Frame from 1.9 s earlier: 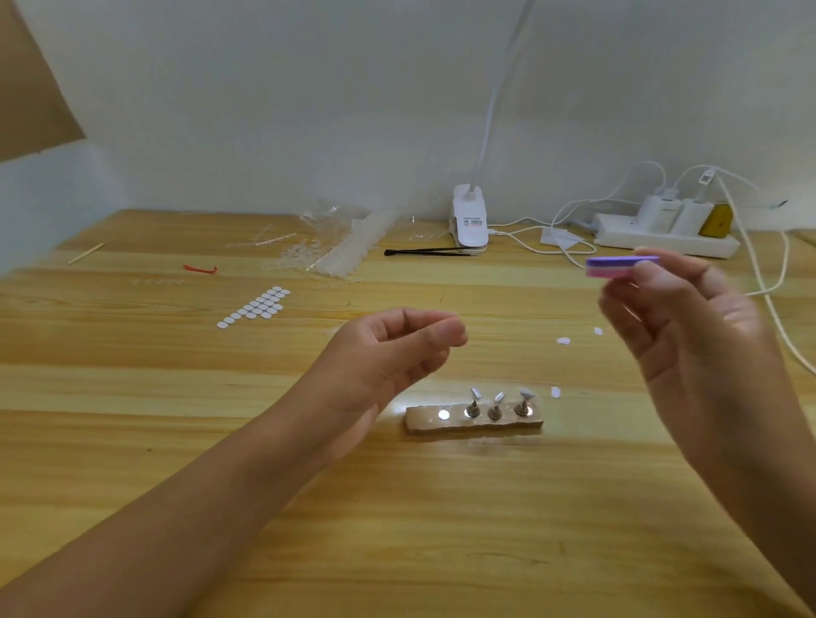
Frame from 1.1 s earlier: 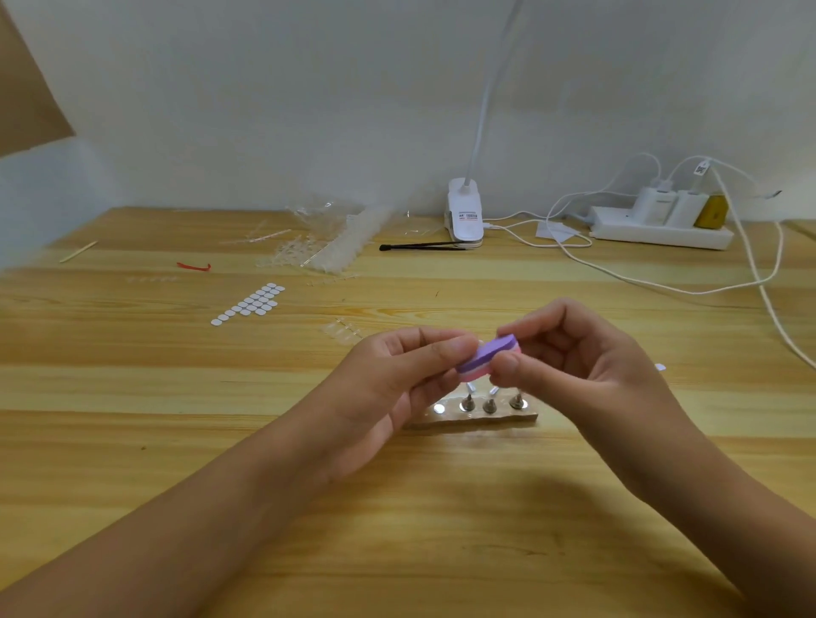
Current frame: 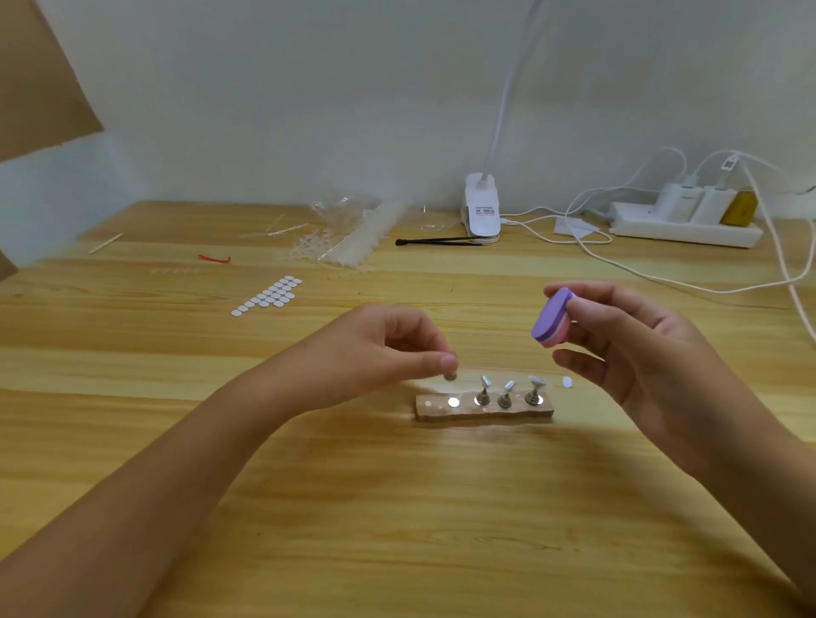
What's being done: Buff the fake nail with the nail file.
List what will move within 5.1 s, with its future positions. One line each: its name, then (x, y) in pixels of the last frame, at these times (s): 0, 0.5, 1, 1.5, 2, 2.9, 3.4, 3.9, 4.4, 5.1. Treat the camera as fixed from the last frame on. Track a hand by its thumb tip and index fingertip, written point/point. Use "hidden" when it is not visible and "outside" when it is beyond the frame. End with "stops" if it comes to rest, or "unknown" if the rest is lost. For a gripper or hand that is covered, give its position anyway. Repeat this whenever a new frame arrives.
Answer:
purple and pink nail buffer: (553, 317) (557, 316) (537, 339) (532, 336) (507, 363) (526, 347) (547, 316) (535, 372) (524, 351) (528, 332)
metal stand with fake nail: (450, 375) (457, 396) stops
metal stand with fake nail: (483, 392) (483, 392) (486, 393) (491, 327) hidden hidden hidden hidden hidden (489, 351)
left hand: (460, 361)/(453, 363) (487, 377)/(476, 361) (490, 395)/(485, 384) (491, 345)/(495, 327) (490, 332)/(503, 332) (490, 337)/(497, 333) (508, 370)/(513, 357) (501, 359)/(503, 342) (504, 362)/(508, 347) (505, 369)/(510, 341)
right hand: (585, 310)/(545, 291) (582, 309)/(540, 300) (552, 327)/(517, 319) (553, 324)/(522, 310) (515, 363)/(511, 337) (530, 344)/(530, 321) (571, 314)/(547, 292) (532, 361)/(516, 349) (535, 343)/(514, 324) (549, 330)/(529, 307)

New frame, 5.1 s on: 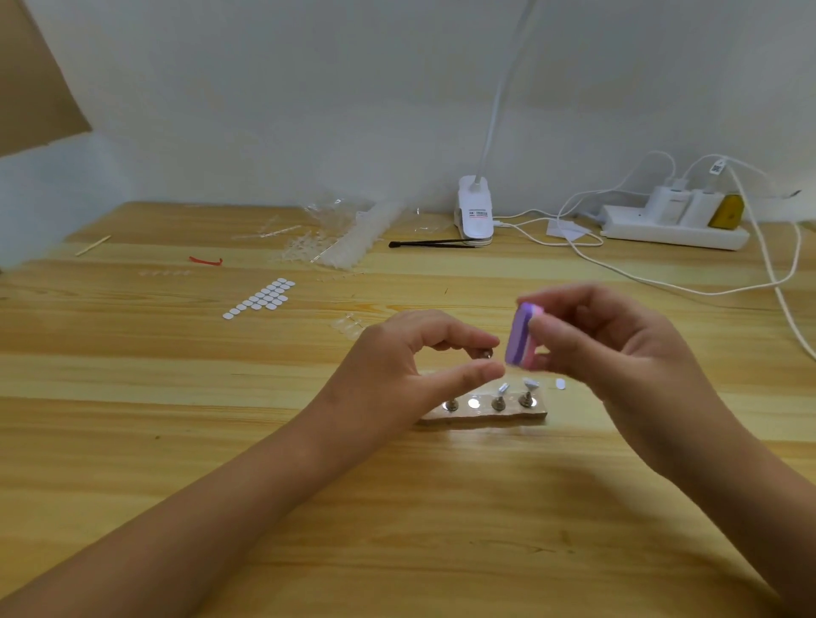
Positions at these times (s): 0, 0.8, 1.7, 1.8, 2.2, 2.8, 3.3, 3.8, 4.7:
purple and pink nail buffer: (523, 335) (520, 336) (513, 326) (484, 358) (508, 353) (550, 310) (550, 312) (534, 328) (550, 315)
metal stand with fake nail: (483, 354) hidden hidden hidden (473, 347) (469, 379) (480, 400) stops
metal stand with fake nail: (500, 398) (500, 398) (500, 398) (500, 398) (500, 398) (500, 398) (500, 398) (504, 394) (527, 378)
left hand: (500, 373)/(504, 344) (486, 338)/(493, 326) (481, 329)/(484, 317) (481, 333)/(486, 322) (490, 362)/(491, 340) (480, 358)/(473, 367) (496, 370)/(482, 381) (512, 401)/(504, 387) (532, 382)/(515, 375)
right hand: (543, 333)/(523, 311) (538, 343)/(529, 320) (534, 337)/(524, 310) (520, 349)/(508, 327) (528, 347)/(511, 324) (583, 302)/(556, 283) (584, 305)/(552, 285) (558, 323)/(530, 308) (571, 309)/(539, 300)

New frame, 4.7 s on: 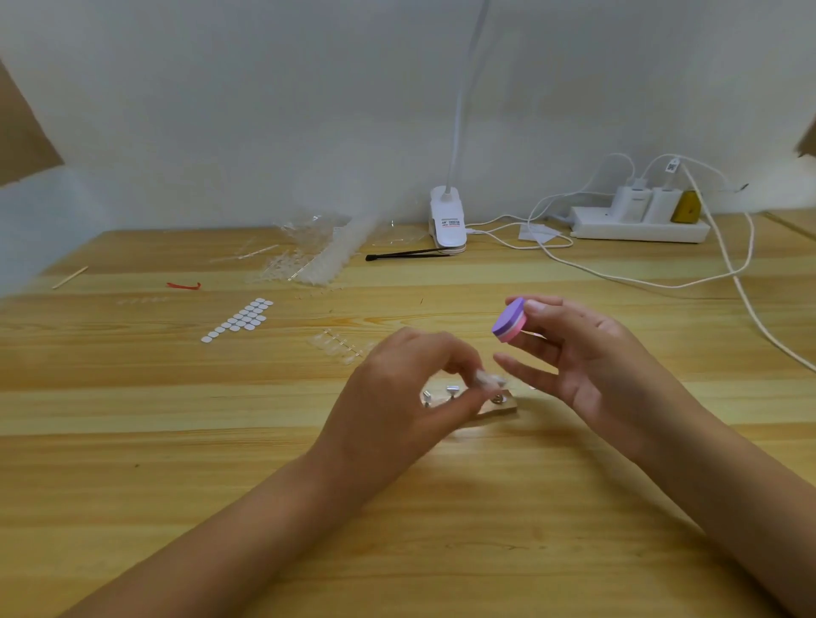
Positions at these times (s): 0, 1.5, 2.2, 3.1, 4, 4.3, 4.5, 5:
purple and pink nail buffer: (511, 319) (462, 357) (486, 333) (476, 357) (529, 299) (533, 297) stops
metal stand with fake nail: (487, 381) hidden hidden hidden hidden (482, 431) (474, 438) (455, 457)
left hand: (494, 384)/(480, 378) (449, 342)/(454, 326) (450, 356)/(454, 337) (454, 355)/(464, 332) (484, 372)/(477, 377) (506, 404)/(474, 393) (513, 428)/(482, 395) (491, 458)/(483, 454)
right hand: (529, 312)/(502, 304) (484, 345)/(478, 327) (498, 327)/(485, 310) (493, 343)/(475, 332) (551, 288)/(535, 278) (554, 285)/(539, 276) (558, 282)/(541, 276) (562, 282)/(544, 274)

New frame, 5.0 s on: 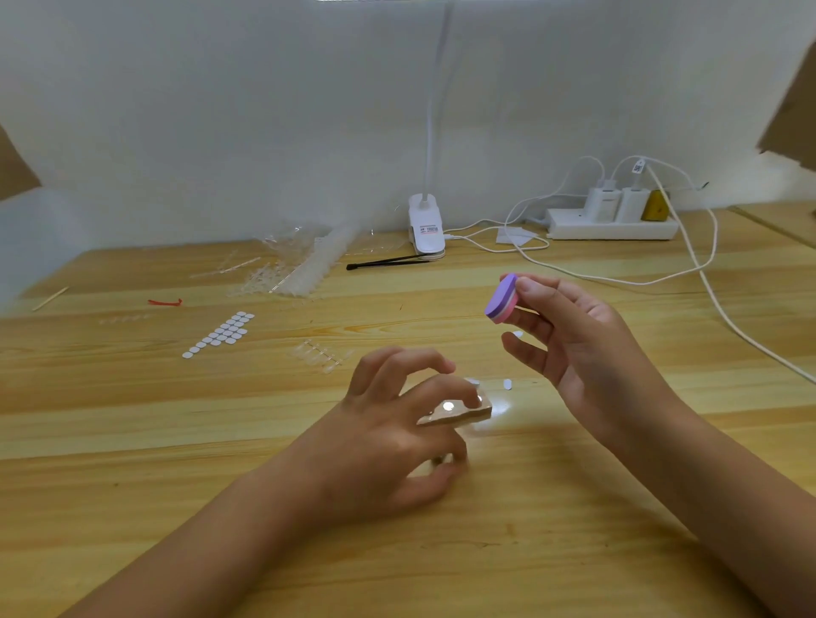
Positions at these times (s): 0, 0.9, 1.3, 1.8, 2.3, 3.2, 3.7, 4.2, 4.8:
purple and pink nail buffer: (502, 298) (497, 304) (496, 304) (495, 306) hidden hidden hidden hidden (449, 329)
metal stand with fake nail: (440, 460) (453, 416) (451, 411) (449, 404) (447, 398) stops
metal stand with fake nail: (472, 385) (472, 385) (472, 385) (472, 385) (472, 385) hidden hidden hidden (401, 326)
left hand: (465, 458)/(458, 455) (455, 403)/(435, 403) (450, 402)/(439, 397) (448, 406)/(441, 412) unknown

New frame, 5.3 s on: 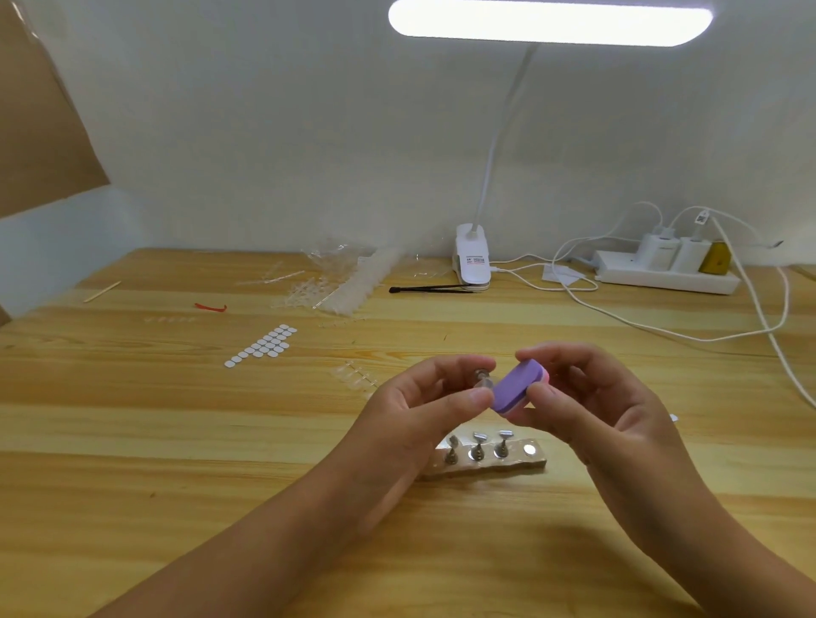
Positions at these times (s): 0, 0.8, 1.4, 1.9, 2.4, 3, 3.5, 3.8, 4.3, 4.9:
purple and pink nail buffer: (519, 386) (493, 399) (483, 408) (512, 375) (560, 339) (498, 403) (491, 401) (511, 378) (487, 400) (506, 375)
left hand: (492, 400)/(503, 366) (484, 389)/(491, 373) (481, 389)/(489, 370) (485, 387)/(490, 369) (481, 385)/(487, 360) (480, 393)/(490, 369) (481, 386)/(486, 371) (487, 380)/(483, 366) (481, 386)/(480, 366) (476, 384)/(476, 366)
right hand: (538, 399)/(518, 363) (518, 399)/(511, 371) (507, 409)/(500, 386) (520, 391)/(513, 367) (591, 340)/(581, 321) (513, 410)/(503, 376) (512, 400)/(506, 377) (515, 395)/(511, 369) (511, 395)/(501, 370) (511, 387)/(506, 362)

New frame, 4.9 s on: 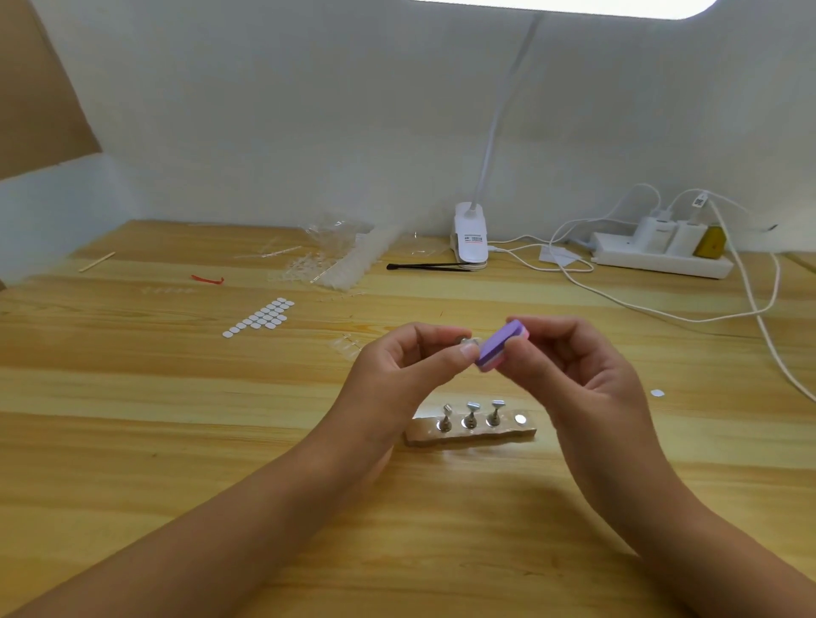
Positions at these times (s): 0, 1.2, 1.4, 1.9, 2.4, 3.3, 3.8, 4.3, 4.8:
purple and pink nail buffer: (501, 344) (497, 358) (490, 361) (491, 363) (522, 341) (485, 382) (471, 379) (542, 319) (484, 381)
metal stand with fake nail: (469, 343) (470, 342) (468, 341) (470, 346) (483, 356) (475, 348) (464, 342) stops
left hand: (472, 352)/(472, 337) (475, 352)/(483, 347) (471, 353)/(480, 343) (471, 358)/(482, 345) (483, 371)/(495, 352) (472, 357)/(481, 343) (471, 351)/(475, 341) (474, 354)/(480, 342) (474, 357)/(479, 349)
right hand: (505, 355)/(501, 332) (519, 361)/(504, 338) (509, 367)/(497, 347) (517, 356)/(505, 331) (545, 343)/(519, 312) (513, 375)/(499, 352) (491, 376)/(493, 357) (554, 317)/(565, 310) (509, 374)/(508, 355)

